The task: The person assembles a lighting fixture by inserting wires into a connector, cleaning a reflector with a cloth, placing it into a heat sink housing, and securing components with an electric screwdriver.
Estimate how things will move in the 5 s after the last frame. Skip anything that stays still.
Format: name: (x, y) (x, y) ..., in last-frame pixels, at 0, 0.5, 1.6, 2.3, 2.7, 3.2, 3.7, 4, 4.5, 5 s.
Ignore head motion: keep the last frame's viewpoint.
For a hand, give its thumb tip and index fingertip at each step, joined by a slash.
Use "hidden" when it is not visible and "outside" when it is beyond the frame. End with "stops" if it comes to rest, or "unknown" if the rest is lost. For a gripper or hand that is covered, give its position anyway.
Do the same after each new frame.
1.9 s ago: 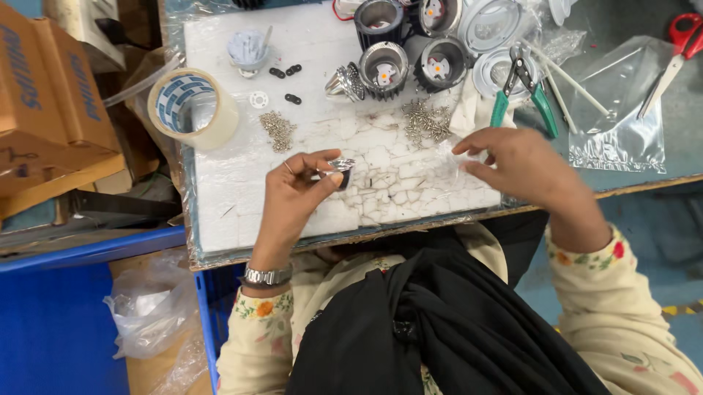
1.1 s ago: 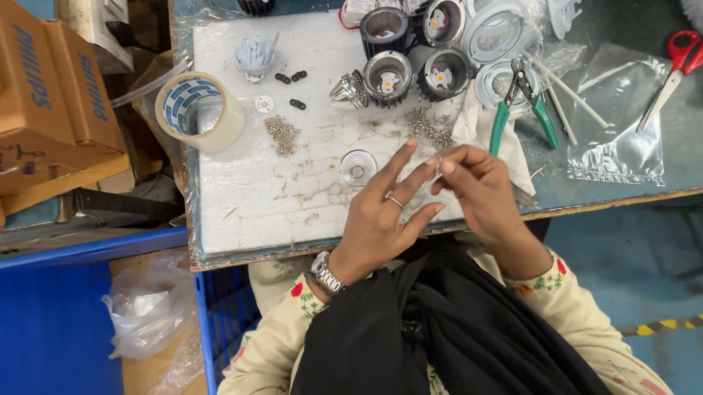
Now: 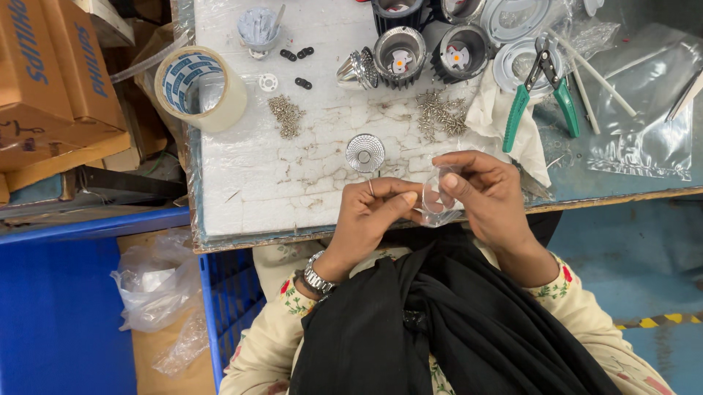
clear round lens disc: (438, 194) (435, 192) (406, 176) (420, 183) (422, 195) (421, 196) (419, 196) (438, 191) (435, 179) (436, 188)
thin clear protective film: (436, 202) (436, 198) hidden (420, 183) (422, 195) (418, 203) (414, 211) (412, 194) (410, 203) (418, 186)
left hand: (411, 197)/(426, 189) (418, 198)/(426, 188) (409, 182)/(406, 179) (419, 194)/(416, 180) (418, 194)/(414, 188) (415, 192)/(403, 193) (398, 189)/(404, 194) (386, 186)/(393, 188) (409, 212)/(401, 193) (405, 194)/(405, 189)
right hand: (446, 180)/(437, 164) (442, 174)/(429, 164) (434, 178)/(451, 166) (429, 184)/(454, 156) (429, 191)/(463, 152) (423, 192)/(447, 157) (431, 193)/(451, 154) (454, 189)/(458, 151) (444, 184)/(471, 155) (443, 194)/(472, 165)

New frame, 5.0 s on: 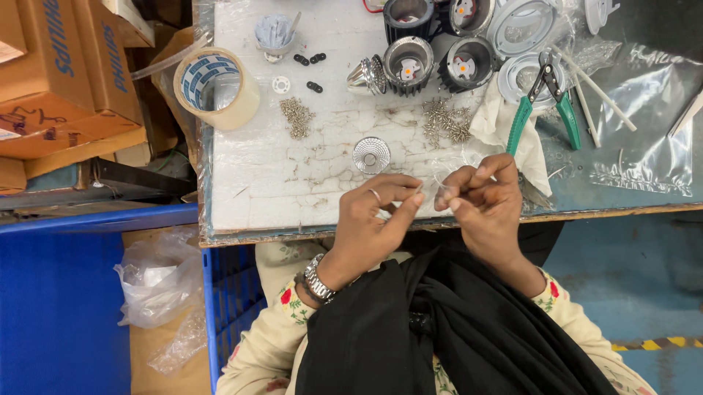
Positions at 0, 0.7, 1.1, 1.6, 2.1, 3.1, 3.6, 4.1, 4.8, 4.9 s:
clear round lens disc: (444, 195) (410, 210) (414, 218) (416, 220) (408, 222) (408, 195) hidden hidden (412, 165) (411, 166)
thin clear protective film: (427, 192) (410, 214) (412, 219) (404, 229) (388, 224) (360, 213) (201, 181) hidden hidden hidden
left hand: (415, 198)/(414, 194) (398, 220)/(393, 215) (389, 222)/(384, 218) (383, 224)/(378, 224) (357, 197)/(357, 207) (375, 214)/(368, 210) (190, 186)/(189, 174) (171, 170)/(165, 159) (382, 177)/(362, 131) (382, 178)/(363, 129)
right hand: (451, 201)/(480, 174) (400, 259)/(383, 192) (417, 221)/(412, 203) (439, 215)/(438, 217) (442, 237)/(446, 234) (429, 197)/(430, 189) (450, 146)/(455, 147) (436, 139)/(437, 137) (437, 156)/(431, 152) (439, 159)/(433, 155)

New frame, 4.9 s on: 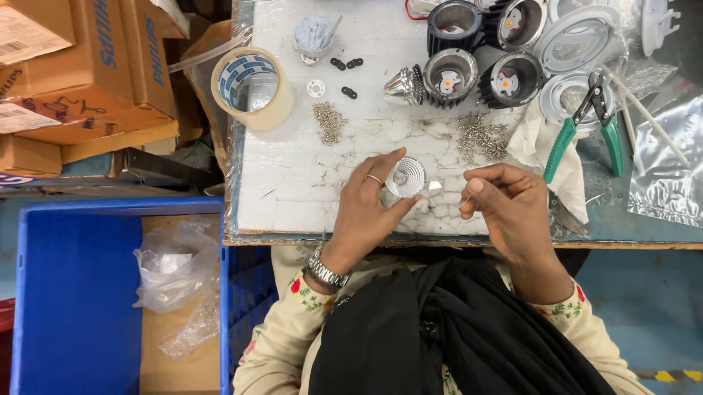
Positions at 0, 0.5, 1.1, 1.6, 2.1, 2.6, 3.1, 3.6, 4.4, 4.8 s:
chrome faceted reflector cup: (404, 177) (422, 211) (432, 225) (430, 217) (434, 219) (443, 218) (429, 217) (430, 219) (422, 214) (421, 216)
clear round lens disc: (446, 187) (460, 206) (432, 225) (430, 216) (434, 217) (443, 217) (429, 216) (426, 214) stops
left hand: (416, 197)/(401, 148) (432, 239)/(423, 177) (424, 238)/(436, 189) (425, 221)/(437, 185) (432, 222)/(438, 189) (442, 223)/(439, 192) (427, 221)/(429, 189) (426, 221)/(428, 198) (413, 211)/(418, 189) (414, 218)/(414, 196)
right hand: (477, 183)/(470, 177) (472, 207)/(479, 208) (450, 240)/(444, 237) (441, 234)/(440, 225) (440, 234)/(438, 178) (455, 223)/(447, 189) (449, 209)/(431, 177) (437, 217)/(418, 203) (431, 212)/(423, 177) (437, 208)/(417, 181)

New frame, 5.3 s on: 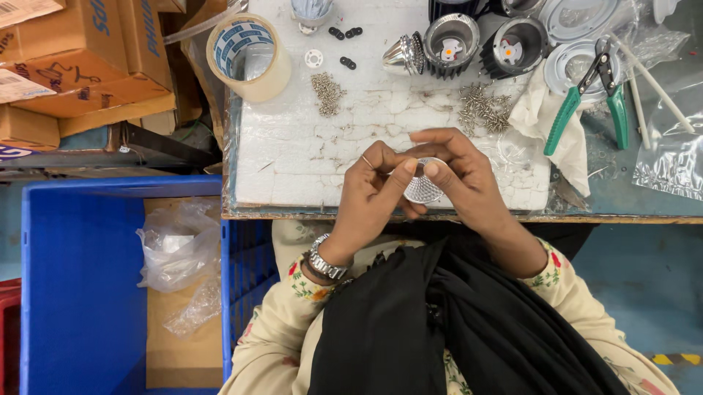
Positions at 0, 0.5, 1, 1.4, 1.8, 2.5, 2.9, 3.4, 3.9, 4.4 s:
chrome faceted reflector cup: (423, 181) (417, 175) (406, 171) (416, 171) (425, 173) (426, 198) (494, 188) (524, 163) (519, 159) (529, 153)
clear round lens disc: (423, 181) (417, 175) (406, 171) (416, 169) (425, 165) hidden hidden hidden hidden hidden
black LED heat sink housing: (451, 44) (451, 44) (451, 44) (451, 44) (451, 44) (451, 44) (453, 42) (462, 87) (463, 114) (419, 160)
black LED heat sink housing: (455, 5) (455, 5) (455, 5) (455, 5) (455, 5) (455, 5) (455, 5) outside outside outside
left hand: (407, 165)/(403, 173) (400, 157)/(405, 158) (388, 150)/(392, 166) (392, 150)/(397, 170) (423, 190)/(418, 173) (424, 212)/(426, 181) (461, 82)/(440, 13) (453, 126)/(459, 51) (453, 151)/(463, 76) (436, 195)/(420, 128)
right hand: (431, 165)/(417, 140) (432, 183)/(422, 144) (410, 198)/(417, 152) (427, 194)/(432, 173) (443, 184)/(441, 171) (440, 215)/(454, 211) (493, 213)/(500, 173) (520, 185)/(537, 143) (515, 182)/(535, 137) (536, 160)/(546, 133)

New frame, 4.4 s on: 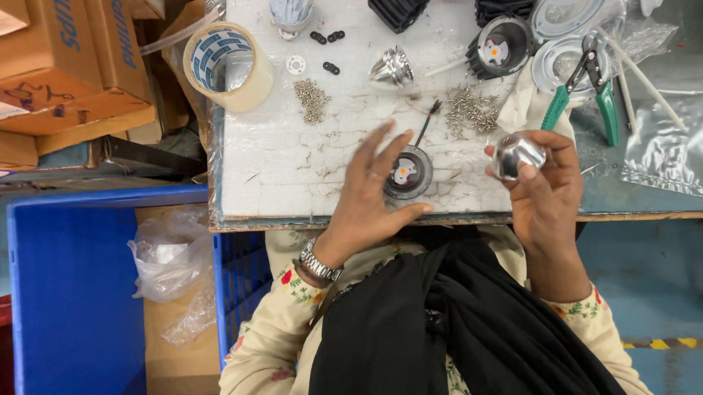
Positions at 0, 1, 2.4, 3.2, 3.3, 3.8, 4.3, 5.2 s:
chrome faceted reflector cup: (517, 157) (330, 229) (428, 201) hidden hidden hidden (374, 201) (381, 185)
white cleaning cloth: (523, 108) (548, 120) (479, 212) (455, 216) (463, 240) (428, 244) (593, 168) (485, 181)
left hand: (423, 203)/(403, 137) (340, 202)/(329, 222) (487, 177)/(471, 187) (424, 214)/(413, 209) (447, 251)/(456, 244) (432, 284)/(418, 274) (410, 210)/(381, 133) (431, 193)/(420, 126)
right hand: (524, 165)/(534, 136) (560, 58)/(571, 60) (651, 177)/(548, 136) (502, 211)/(508, 164) (502, 255)/(509, 171) (444, 289)/(464, 277) (627, 147)/(603, 152) (479, 199)/(499, 195)

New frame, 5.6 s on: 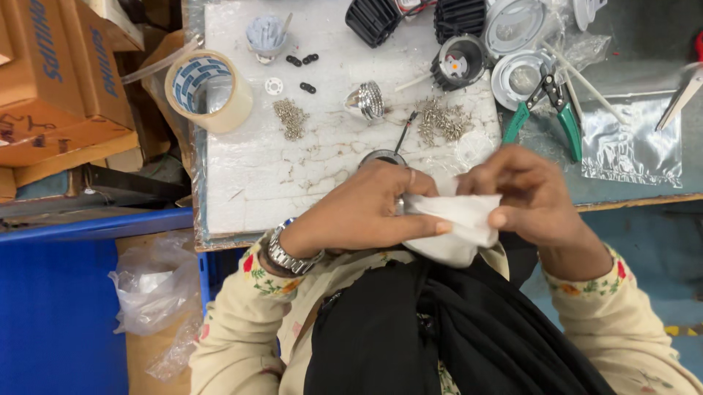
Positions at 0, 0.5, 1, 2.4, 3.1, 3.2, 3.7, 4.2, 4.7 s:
chrome faceted reflector cup: (401, 205) (336, 221) hidden hidden hidden hidden hidden hidden hidden
black LED heat sink housing: (381, 161) (381, 161) (406, 179) (391, 201) (395, 199) (397, 190) (400, 157) (411, 140) (360, 194)
white cleaning cloth: (453, 225) (498, 226) (487, 150) (472, 189) (466, 179) (481, 168) (457, 210) (431, 257) (502, 248)
left hand: (442, 231)/(433, 211) (375, 212)/(352, 170) (416, 215)/(414, 145) (392, 236)/(378, 189) (389, 215)/(384, 162) (382, 206)/(375, 152) (372, 157)/(392, 119) (399, 129)/(421, 133) (388, 195)/(347, 138)
right hand: (496, 219)/(490, 194) (567, 180)/(546, 195) (455, 199)/(422, 183) (423, 225)/(401, 207) (413, 216)/(391, 196) (409, 206)/(388, 185) (402, 191)/(386, 152) (421, 195)/(386, 157) (521, 166)/(504, 188)

